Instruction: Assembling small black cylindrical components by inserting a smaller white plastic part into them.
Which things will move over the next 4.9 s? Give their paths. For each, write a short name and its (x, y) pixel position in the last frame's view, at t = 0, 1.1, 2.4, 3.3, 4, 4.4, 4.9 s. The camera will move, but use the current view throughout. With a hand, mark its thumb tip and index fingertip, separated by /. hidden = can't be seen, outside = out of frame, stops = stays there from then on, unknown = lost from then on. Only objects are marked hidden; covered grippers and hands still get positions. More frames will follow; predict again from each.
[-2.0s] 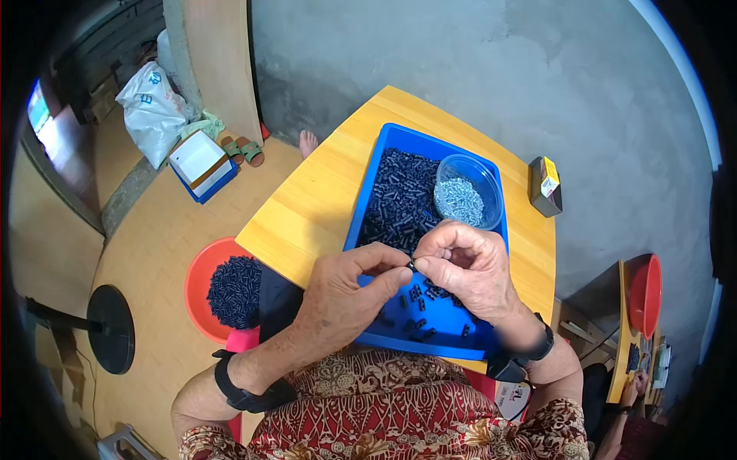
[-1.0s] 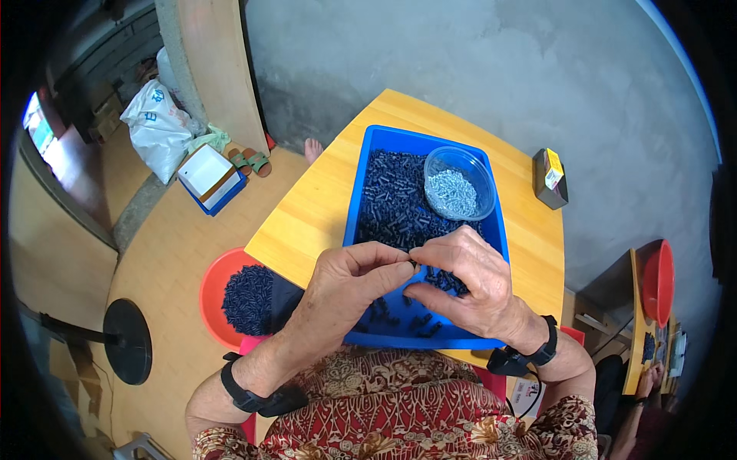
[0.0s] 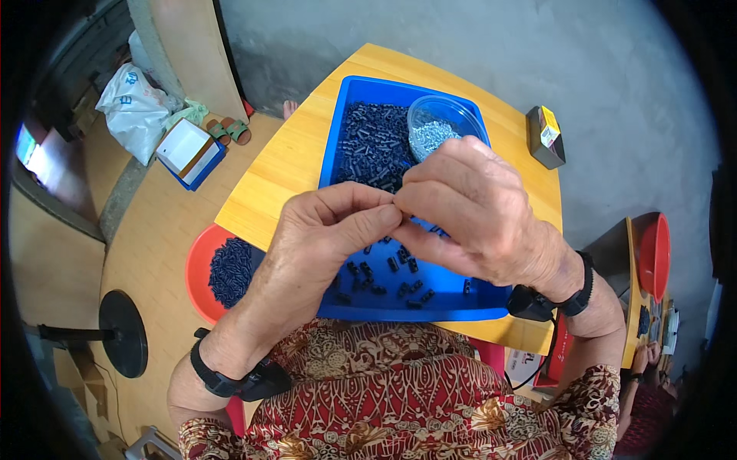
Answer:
left hand: (392, 209)/(405, 205) (371, 222)/(380, 215) stops
right hand: (409, 228)/(415, 208) (459, 225)/(448, 216) (443, 264)/(444, 257) (512, 199)/(513, 199) (460, 231)/(442, 216) (474, 219)/(462, 206) (445, 232)/(444, 227)

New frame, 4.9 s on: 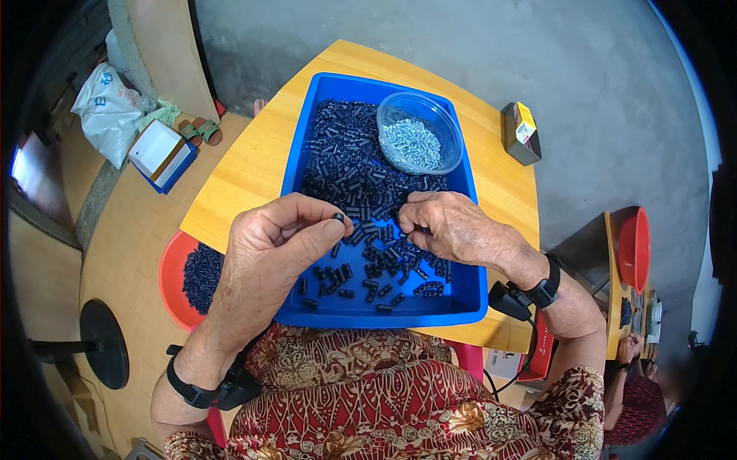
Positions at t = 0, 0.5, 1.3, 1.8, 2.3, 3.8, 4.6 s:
small black cylindrical component: (339, 217) (339, 217) (339, 216) (346, 217) (375, 223) (387, 223) (388, 232)
small black plastic piece: hidden hidden hidden (414, 243) hidden (396, 215) (393, 226)
left hand: (336, 229)/(343, 221) (336, 229)/(345, 221) (337, 229)/(343, 221) (343, 229)/(350, 223) (374, 232)/(376, 227) (379, 236)/(382, 216) (384, 241)/(379, 228)
right hand: (415, 232)/(413, 227) (417, 268)/(415, 263) (421, 251)/(426, 244) (422, 250)/(419, 242) (395, 247)/(380, 224) (403, 219)/(404, 215) (401, 235)/(407, 230)

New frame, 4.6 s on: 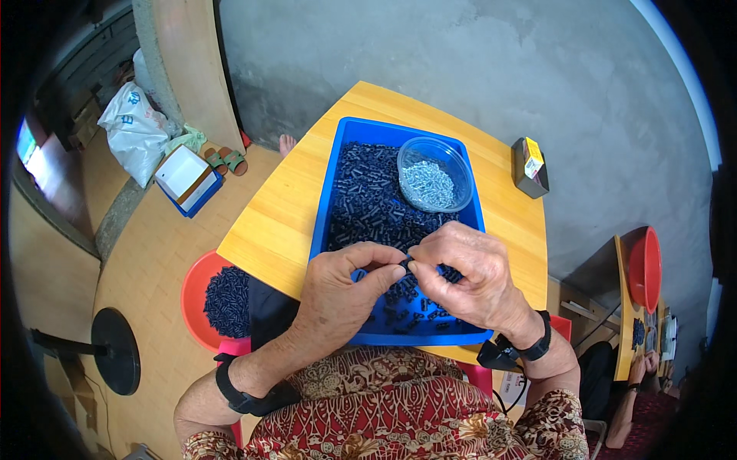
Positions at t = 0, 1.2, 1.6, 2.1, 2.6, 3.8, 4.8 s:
left hand: (402, 272)/(398, 260) (401, 270)/(409, 270) (407, 275)/(412, 275) (407, 272)/(409, 274) (402, 265)/(411, 269) (414, 272)/(420, 277) (412, 272)/(415, 271)
right hand: (417, 266)/(422, 262) (406, 276)/(412, 256) (421, 276)/(416, 260) (412, 278)/(414, 262) (408, 280)/(416, 254) (416, 285)/(422, 262) (414, 283)/(417, 253)

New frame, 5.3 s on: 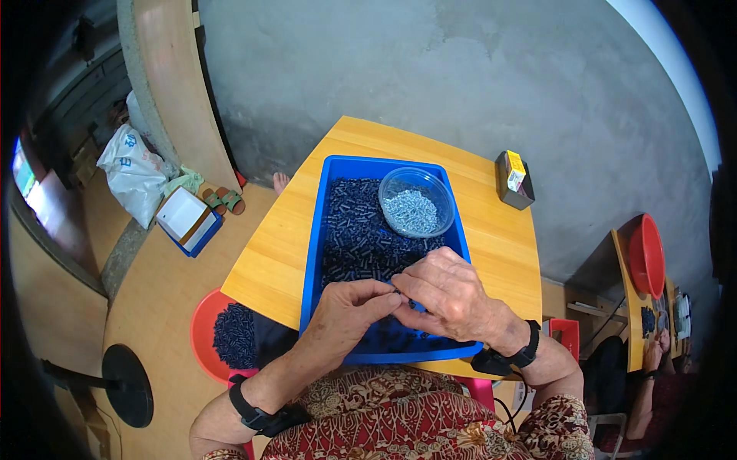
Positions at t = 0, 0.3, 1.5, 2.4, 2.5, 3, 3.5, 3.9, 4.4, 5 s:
small black cylindrical component: (402, 294) hidden hidden (395, 287) (360, 267) (203, 297) hidden hidden hidden hidden
left hand: (400, 299)/(405, 296) (395, 296)/(403, 298) (399, 302)/(405, 309) (387, 288)/(392, 292) (349, 269)/(357, 269) (193, 291)/(191, 284) (244, 262)/(252, 251) (418, 314)/(438, 287) (390, 349)/(418, 308) (390, 327)/(409, 288)
right hand: (401, 304)/(399, 283) (397, 304)/(397, 286) (397, 306)/(414, 305) (396, 300)/(400, 279) (406, 291)/(410, 267) (448, 258)/(450, 251) (479, 254)/(480, 249) (465, 269)/(466, 258) stops

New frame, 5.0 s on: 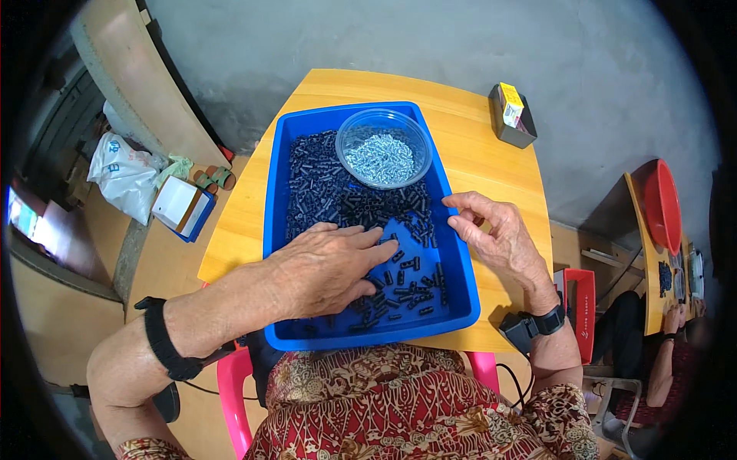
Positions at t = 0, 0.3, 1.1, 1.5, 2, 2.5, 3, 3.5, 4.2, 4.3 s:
left hand: (369, 297)/(390, 248) (385, 305)/(407, 262) (397, 273)/(404, 232) (397, 286)/(416, 252) (395, 277)/(419, 253) (353, 281)/(370, 253) (365, 286)/(378, 253) (388, 301)/(406, 267) (346, 295)/(353, 264) (346, 291)/(354, 261)

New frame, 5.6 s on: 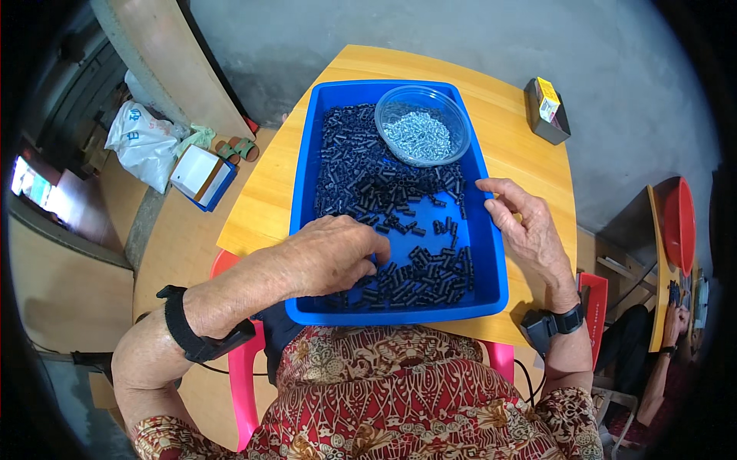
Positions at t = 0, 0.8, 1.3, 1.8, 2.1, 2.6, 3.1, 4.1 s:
left hand: (365, 271)/(377, 260) (377, 276)/(376, 268) (373, 268)/(376, 255) (366, 249)/(375, 241) (361, 238)/(367, 231) (365, 237)/(370, 232) (388, 242)/(389, 243) (391, 244)/(395, 239)
right hand: (489, 204)/(482, 186) (489, 202)/(481, 185) (490, 203)/(483, 186) (499, 208)/(498, 181) (474, 235)/(469, 214) (429, 273)/(415, 260) (439, 257)/(429, 250) (442, 262)/(445, 255)

